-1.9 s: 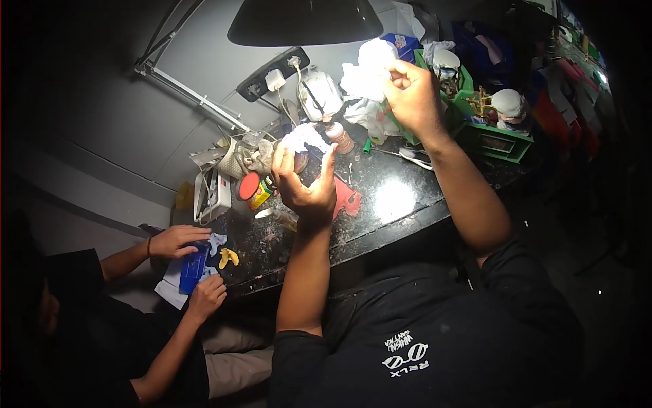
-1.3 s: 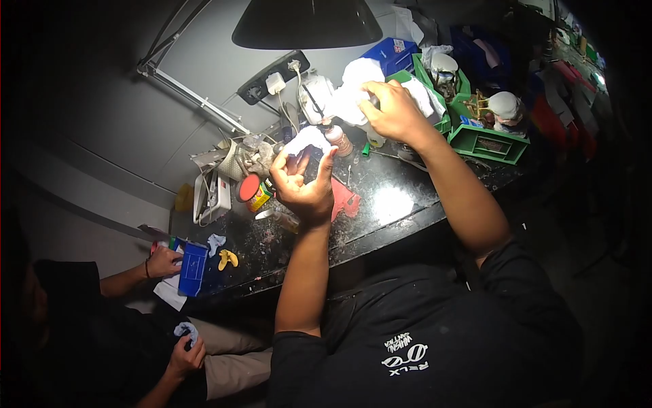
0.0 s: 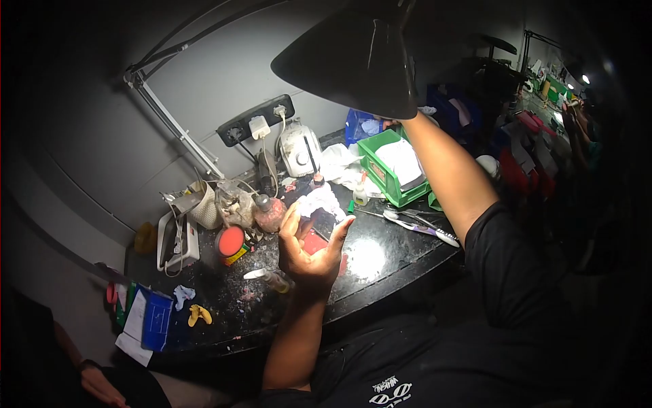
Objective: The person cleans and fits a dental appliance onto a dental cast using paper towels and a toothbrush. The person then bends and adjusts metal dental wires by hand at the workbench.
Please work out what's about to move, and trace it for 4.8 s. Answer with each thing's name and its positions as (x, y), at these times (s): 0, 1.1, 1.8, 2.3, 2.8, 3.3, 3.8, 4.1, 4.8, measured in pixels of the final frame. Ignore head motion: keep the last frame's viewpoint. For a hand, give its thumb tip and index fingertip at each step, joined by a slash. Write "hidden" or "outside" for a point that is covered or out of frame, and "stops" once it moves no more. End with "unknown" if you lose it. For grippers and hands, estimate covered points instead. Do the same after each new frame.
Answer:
pale dental cast: (321, 202) (317, 200) (329, 197) (335, 198) stops
left hand: (346, 219)/(304, 204) (343, 216)/(299, 204) (328, 209)/(312, 186) (331, 208)/(318, 191) (330, 209)/(321, 193) (331, 208)/(322, 195) stops
right hand: (366, 109)/(371, 113) (339, 170)/(346, 173) (342, 205)/(334, 187) (348, 205)/(342, 186) (350, 205)/(342, 189) (348, 205)/(340, 187) (344, 209)/(342, 190) (344, 209)/(342, 191) (346, 206)/(340, 186)

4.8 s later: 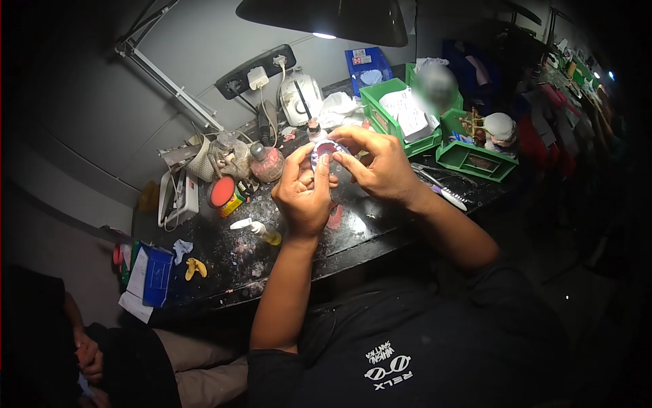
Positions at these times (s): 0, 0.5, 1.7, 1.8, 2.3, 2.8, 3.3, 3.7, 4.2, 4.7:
pale dental cast: (326, 148) (326, 148) (322, 149) (321, 154) (328, 156) (331, 162) (334, 163) (339, 157) (329, 153) (326, 155)
left hand: (326, 158)/(313, 142) (324, 158)/(313, 142) (326, 155)/(312, 134) (315, 154)/(310, 137) (350, 175)/(313, 124) (349, 179)/(325, 134) (349, 183)/(327, 135) (346, 175)/(330, 135) (331, 160)/(325, 148) (325, 162)/(317, 149)
right hand: (338, 153)/(331, 132) (338, 153)/(332, 134) (336, 152)/(336, 136) (333, 159)/(332, 146) (336, 157)/(334, 151) (339, 160)/(335, 147) (338, 160)/(337, 149) (343, 153)/(344, 140) (341, 151)/(339, 135) (339, 155)/(334, 139)

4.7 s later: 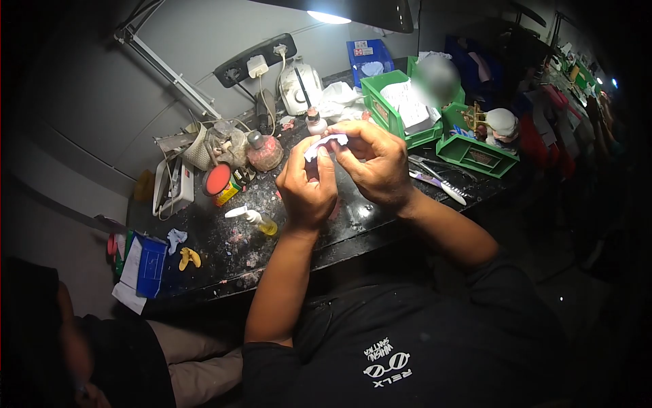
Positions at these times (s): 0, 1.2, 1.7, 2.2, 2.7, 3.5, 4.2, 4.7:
pale dental cast: (325, 143) (324, 157) (332, 166) (332, 166) (329, 161) (329, 159) (328, 144) (327, 143)
left hand: (324, 150)/(316, 137) (326, 157)/(324, 163) (332, 161)/(331, 173) (328, 160)/(332, 171) (328, 158)/(327, 168) (327, 156)/(325, 168) (323, 148)/(316, 132) (322, 150)/(311, 131)
right hand: (338, 143)/(334, 126) (338, 151)/(343, 150) (335, 157)/(347, 160) (338, 155)/(347, 158) (337, 152)/(340, 154) (339, 152)/(339, 149) (336, 147)/(333, 131) (332, 146)/(333, 131)

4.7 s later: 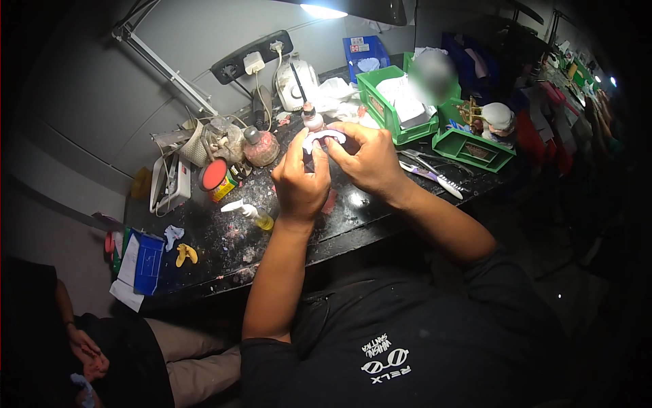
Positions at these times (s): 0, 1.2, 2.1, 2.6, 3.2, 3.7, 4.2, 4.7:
pale dental cast: (323, 137) (324, 137) (327, 136) (326, 136) (328, 142) (316, 143) (299, 132) (303, 128)
crumpled white paper towel: (336, 96) (336, 96) (336, 96) (336, 96) (336, 96) (336, 96) (336, 96) (326, 63)
left hand: (317, 144)/(307, 124) (318, 145)/(309, 125) (323, 146)/(311, 124) (322, 146)/(315, 130) (322, 147)/(317, 135) (297, 131)/(321, 141) (275, 128)/(303, 122) (319, 146)/(278, 106)
right hand: (328, 140)/(329, 125) (329, 141)/(330, 123) (332, 140)/(334, 123) (331, 138)/(329, 124) (335, 139)/(337, 130) (331, 132)/(328, 140) (349, 80)/(354, 68) (344, 50)/(343, 46)

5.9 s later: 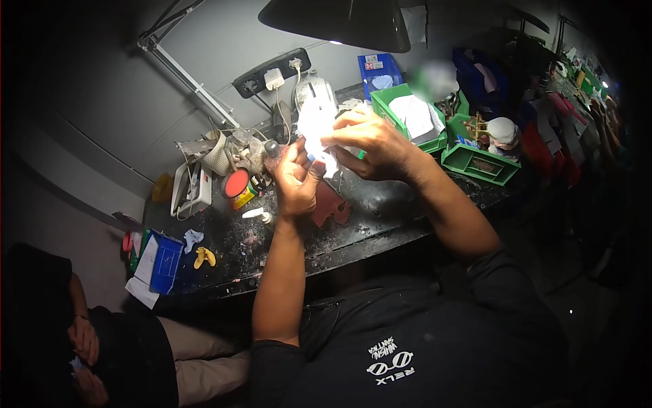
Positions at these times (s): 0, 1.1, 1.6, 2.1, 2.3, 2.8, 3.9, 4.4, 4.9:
pale dental cast: (319, 156) (305, 140) (297, 146) (300, 146) (300, 145) (316, 137) hidden (382, 83) (382, 83)
crumpled white paper towel: (316, 122) (350, 111) stops
left hand: (323, 157)/(308, 132) (333, 155)/(288, 138) (321, 151)/(280, 148) (323, 152)/(281, 148) (323, 153)/(281, 149) (342, 158)/(302, 141) (318, 157)/(288, 137) (316, 158)/(318, 167) (350, 215)/(354, 206)
right hand: (338, 150)/(326, 141) (353, 105)/(358, 93) (351, 103)/(352, 96) (350, 105)/(349, 101) (337, 121)/(335, 115) (338, 134)/(331, 130) (381, 63)/(371, 61) (358, 203)/(345, 196) (369, 214)/(370, 204)

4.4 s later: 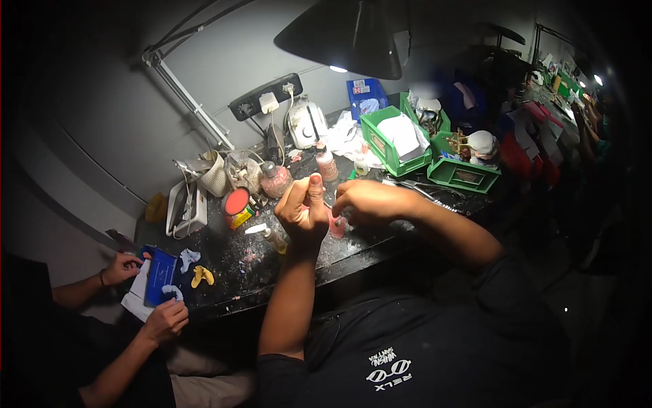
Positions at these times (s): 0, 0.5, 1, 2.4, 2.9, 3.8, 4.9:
pink dental appliance with wires: (338, 226) (350, 222) (337, 221) (352, 240) (353, 232) (350, 235) (342, 232)
purple and white toothbrush: (419, 199) (419, 199) (404, 188) (371, 233) (371, 224) (368, 230) (378, 220)
left hand: (317, 175)/(319, 183) (349, 227)/(352, 219) (336, 225)/(344, 221) (351, 234)/(360, 233) (354, 233)/(362, 227) (346, 236)/(353, 225) (336, 238)/(344, 234)
right hand: (354, 218)/(340, 212) (366, 225)/(367, 216) (420, 195)/(421, 192) (393, 227)/(387, 219) (392, 224)/(389, 216) (390, 224)/(388, 220) (397, 224)/(393, 216)

